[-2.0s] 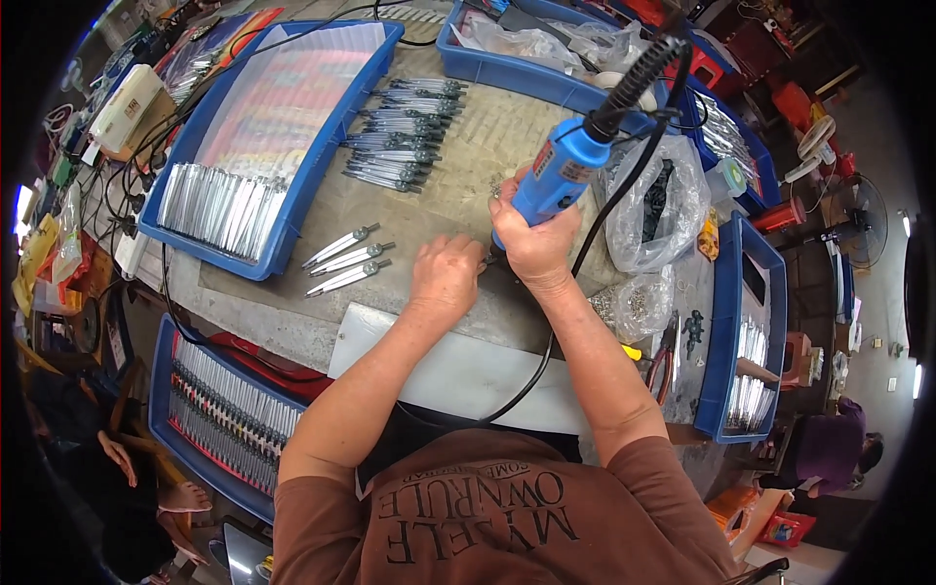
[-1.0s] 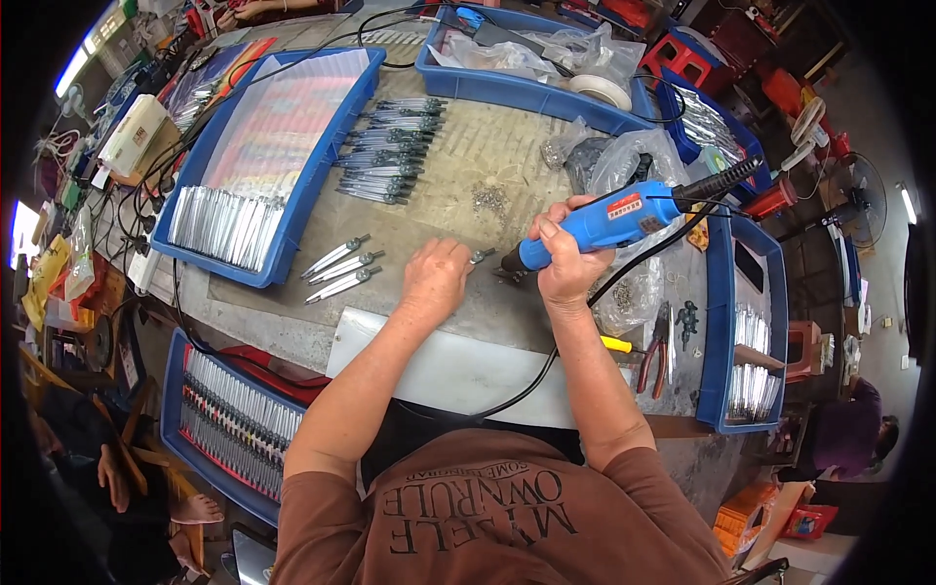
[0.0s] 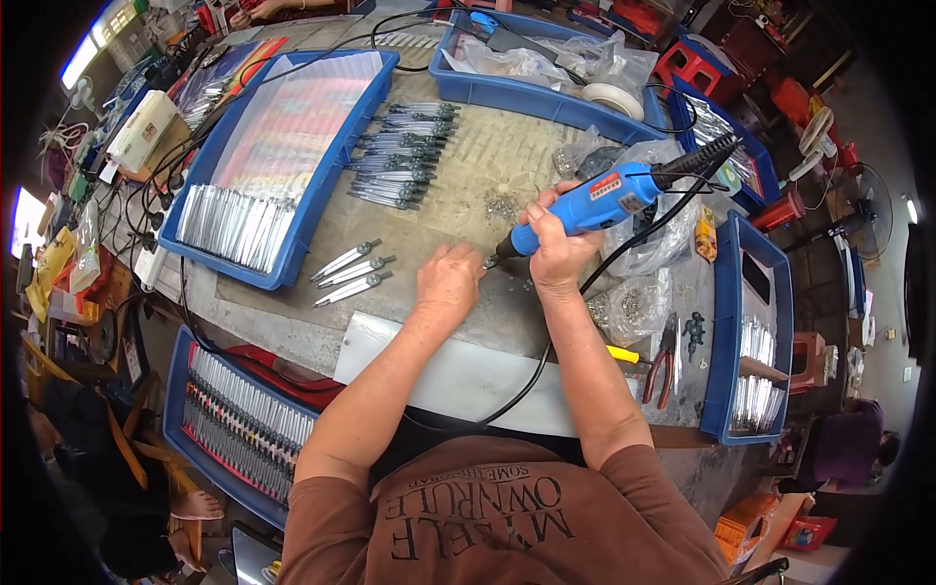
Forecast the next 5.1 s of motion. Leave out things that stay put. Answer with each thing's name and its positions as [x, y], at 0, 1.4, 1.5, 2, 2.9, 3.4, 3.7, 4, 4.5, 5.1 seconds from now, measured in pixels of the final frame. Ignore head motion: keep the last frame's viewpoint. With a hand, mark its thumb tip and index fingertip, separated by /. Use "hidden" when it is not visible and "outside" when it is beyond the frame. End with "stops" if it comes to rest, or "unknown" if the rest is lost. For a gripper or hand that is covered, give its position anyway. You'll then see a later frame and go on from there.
blue electric screwdriver: [592, 205] [609, 228] [627, 239] [647, 263] [646, 263] [645, 264] [646, 264] [649, 264] [653, 263] [657, 261]
silver drawing compass with dark head: [471, 272] [475, 267] [477, 266] [422, 279] hidden hidden hidden hidden [354, 275] [354, 275]
silver drawing compass with dark head: hidden hidden hidden hidden hidden hidden [387, 201] [389, 200] [451, 273] [490, 280]
left hand: [480, 272]/[476, 267] [481, 272]/[481, 264] [478, 274]/[480, 264] [429, 284]/[429, 274] [393, 196]/[395, 183] [404, 181]/[411, 171] [403, 183]/[413, 173] [406, 182]/[415, 170] [447, 276]/[463, 265] [484, 288]/[493, 277]
right hand: [539, 207]/[560, 184] [545, 228]/[577, 199] [568, 234]/[596, 208] [623, 251]/[635, 232] [618, 253]/[632, 233] [621, 256]/[632, 236] [618, 254]/[631, 236] [618, 256]/[630, 237] [622, 253]/[634, 236] [630, 249]/[641, 235]

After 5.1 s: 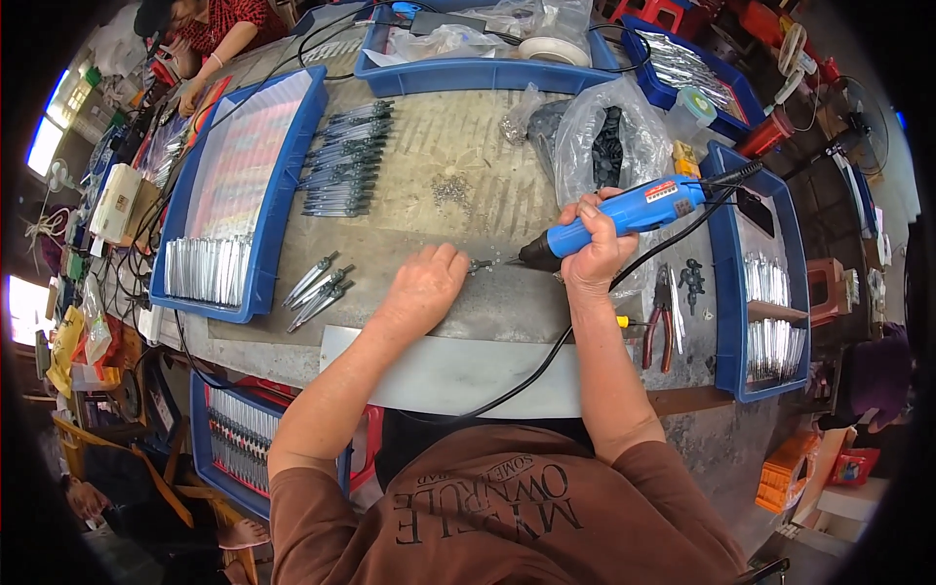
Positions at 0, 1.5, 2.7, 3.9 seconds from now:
blue electric screwdriver: [626, 214] [622, 213] [622, 211] [569, 190]
left hand: [452, 277]/[458, 264] [460, 268]/[454, 260] [462, 269]/[454, 260] [470, 269]/[466, 262]
right hand: [591, 207]/[604, 188] [588, 207]/[601, 189] [587, 205]/[601, 189] [518, 202]/[535, 171]

